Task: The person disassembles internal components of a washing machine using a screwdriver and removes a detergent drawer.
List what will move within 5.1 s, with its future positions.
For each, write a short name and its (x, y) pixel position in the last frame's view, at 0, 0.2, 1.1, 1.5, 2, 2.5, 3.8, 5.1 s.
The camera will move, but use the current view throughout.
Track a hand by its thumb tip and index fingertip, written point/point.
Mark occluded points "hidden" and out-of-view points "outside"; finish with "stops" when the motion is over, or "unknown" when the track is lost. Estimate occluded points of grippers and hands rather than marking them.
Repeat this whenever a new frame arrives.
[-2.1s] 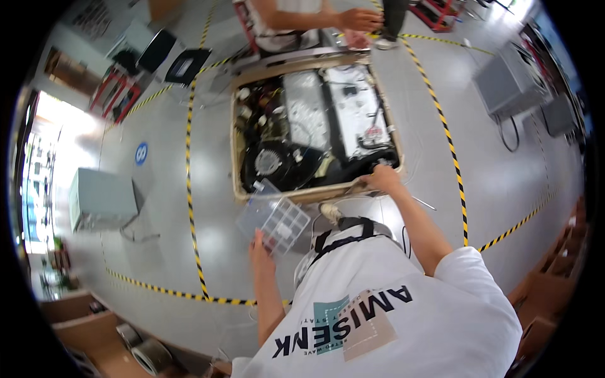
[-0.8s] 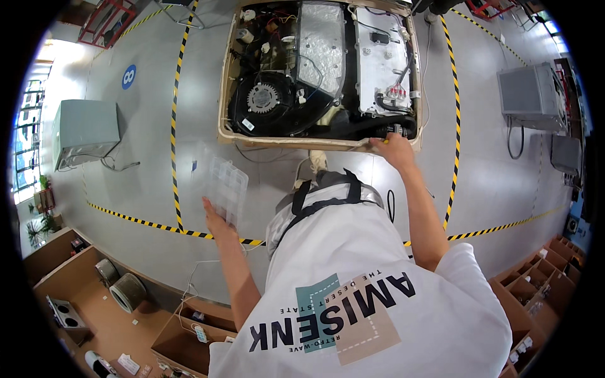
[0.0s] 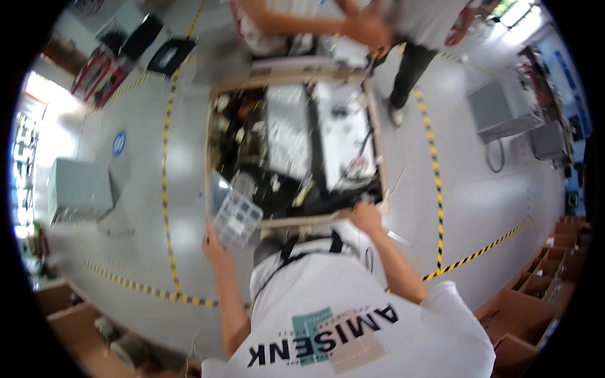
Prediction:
clear plastic compartment box: (234, 215) (249, 195) (257, 185) (257, 186) (256, 185) (256, 185) (254, 184) (227, 202)
left hand: (206, 227)/(215, 228) (225, 201)/(228, 212) (242, 185)/(237, 194) (242, 184)/(237, 193) (242, 184)/(235, 193) (241, 183)/(235, 192) (239, 180)/(237, 189) (198, 207)/(201, 205)

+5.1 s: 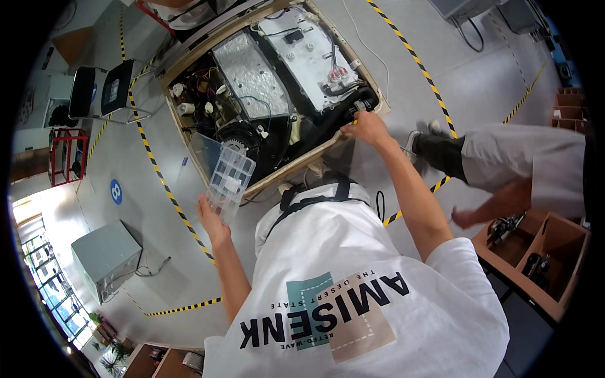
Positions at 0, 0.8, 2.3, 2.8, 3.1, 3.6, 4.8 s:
clear plastic compartment box: (226, 176) (222, 201) (221, 237) (229, 244) (230, 246) (232, 243) (261, 255)
yellow and black screwdriver: (355, 122) (358, 128) (334, 141) (334, 137) (332, 133) (349, 161) (399, 252)
left hand: (200, 196)/(204, 193) (199, 221)/(208, 217) (220, 263)/(229, 253) (228, 270)/(238, 261) (228, 270)/(238, 263) (224, 264)/(231, 256) (246, 275)/(249, 267)
right hand: (345, 130)/(357, 125) (344, 131)/(357, 127) (325, 148)/(327, 137) (325, 144)/(330, 134) (325, 143)/(332, 133) (339, 161)/(343, 148) (386, 238)/(390, 235)

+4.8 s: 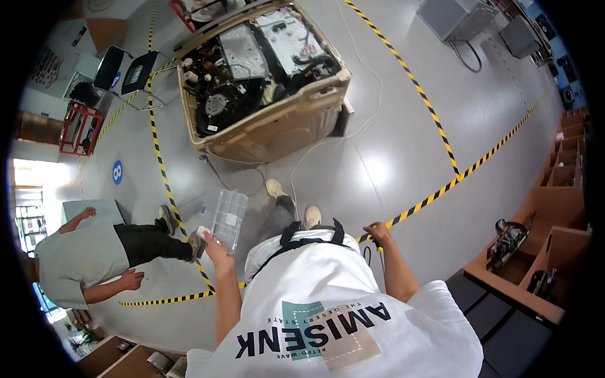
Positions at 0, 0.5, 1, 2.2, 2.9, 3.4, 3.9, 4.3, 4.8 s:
clear plastic compartment box: (225, 218) (223, 250) (216, 257) (234, 284) (246, 246) (292, 175) (356, 108) (362, 77) (369, 66)
yellow and black screwdriver: (379, 248) (374, 265) (366, 262) (369, 281) (399, 257) (423, 217) (407, 110) (402, 77) (405, 67)
left hand: (205, 232)/(211, 231) (203, 262)/(215, 264) (198, 268)/(208, 272) (219, 293)/(230, 295) (226, 255)/(236, 260) (257, 184)/(268, 187) (320, 96)/(325, 108) (330, 72)/(337, 83) (334, 67)/(341, 77)
right hand: (364, 229)/(369, 229) (360, 245)/(366, 244) (353, 242)/(357, 244) (354, 263)/(361, 263) (385, 238)/(390, 238) (408, 195)/(411, 205) (390, 99)/(389, 103) (389, 65)/(386, 69) (390, 57)/(392, 62)

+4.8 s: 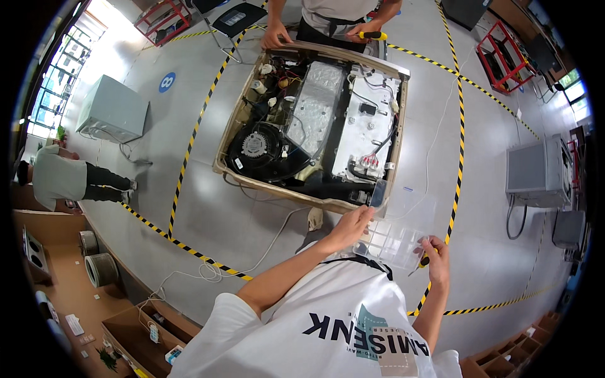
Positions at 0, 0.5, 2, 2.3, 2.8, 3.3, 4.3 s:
clear plastic compartment box: (399, 233) (406, 235) (402, 247) (403, 258) (400, 249) (396, 252) (395, 253)
yellow and black screwdriver: (425, 260) (425, 268) (415, 292) (411, 303) (411, 293) stops
white wire connector with red wires: (272, 102) (272, 102) (276, 102) (274, 102) (265, 91) (268, 93) (270, 101)
left hand: (371, 210)/(371, 219) (338, 195)/(331, 190) (275, 103)/(268, 104) (274, 103)/(272, 107) (260, 93)/(265, 95) (265, 94)/(268, 97) (284, 155)/(283, 151)
right hand: (424, 240)/(422, 245) (430, 246)/(425, 249) (427, 268)/(423, 270) (425, 281)/(421, 283) (423, 271)/(420, 273) stops

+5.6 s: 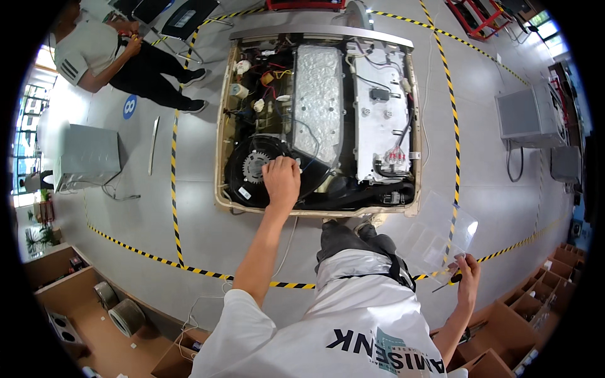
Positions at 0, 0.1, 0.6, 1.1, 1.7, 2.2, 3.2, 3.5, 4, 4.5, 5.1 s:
clear plastic compartment box: (435, 239) (436, 236) (451, 222) (490, 202) (513, 207) (508, 151) (428, 21) (415, 15) (413, 12) (415, 12) (449, 103)
yellow and black screwdriver: (455, 279) (456, 277) (475, 252) (509, 224) (524, 230) (525, 169) (453, 20) (439, 10) (432, 3) outside (384, 43)
left hand: (297, 164)/(294, 166) (296, 163)/(293, 166) (358, 183)/(349, 173) (393, 184)/(380, 172) (395, 183)/(385, 172) (396, 197)/(387, 182) (436, 86)/(423, 82) (393, 53)/(379, 52) (379, 62)/(374, 69) (407, 27)/(398, 42) (467, 124)/(458, 120)
right hand: (461, 258)/(457, 257) (462, 256)/(458, 256) (477, 233)/(473, 236) (508, 209)/(506, 213) (526, 214)/(523, 219) (521, 154)/(522, 160) (441, 13)/(438, 14) (427, 6)/(424, 8) (418, 2)/(415, 4) outside (364, 44)/(368, 51)

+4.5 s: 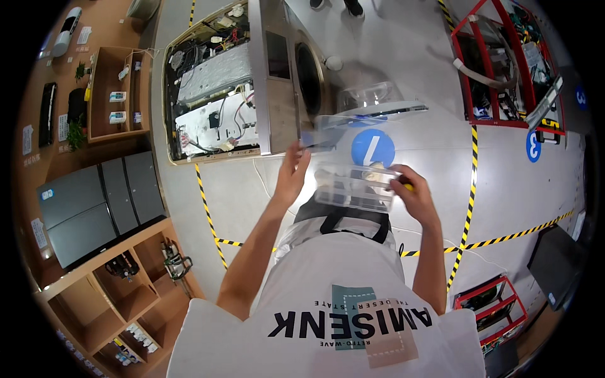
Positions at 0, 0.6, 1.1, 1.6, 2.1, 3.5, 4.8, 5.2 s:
clear plastic compartment box: (354, 178) (239, 200) (252, 223) (274, 221) (295, 201) (306, 178) (332, 148) (361, 163)
yellow and black screwdriver: (406, 184) (322, 134) (315, 128) (359, 124) (370, 122) hidden (415, 126) (436, 133)
detergent drawer: (283, 123) (283, 123) (290, 116) (311, 107) (310, 108) (317, 105) (337, 104) (349, 107)
left hand: (306, 153)/(300, 144) (206, 206)/(223, 205) (222, 238)/(237, 234) (237, 234)/(251, 232) (255, 192)/(267, 193) (295, 131)/(290, 113) (314, 124)/(327, 130) (333, 127)/(343, 135)
right hand: (392, 183)/(390, 171) (298, 105)/(306, 114) (294, 105)/(300, 113) (342, 97)/(342, 103) (343, 93)/(352, 93) (339, 108)/(358, 98) (389, 104)/(399, 96) (414, 111)/(424, 101)

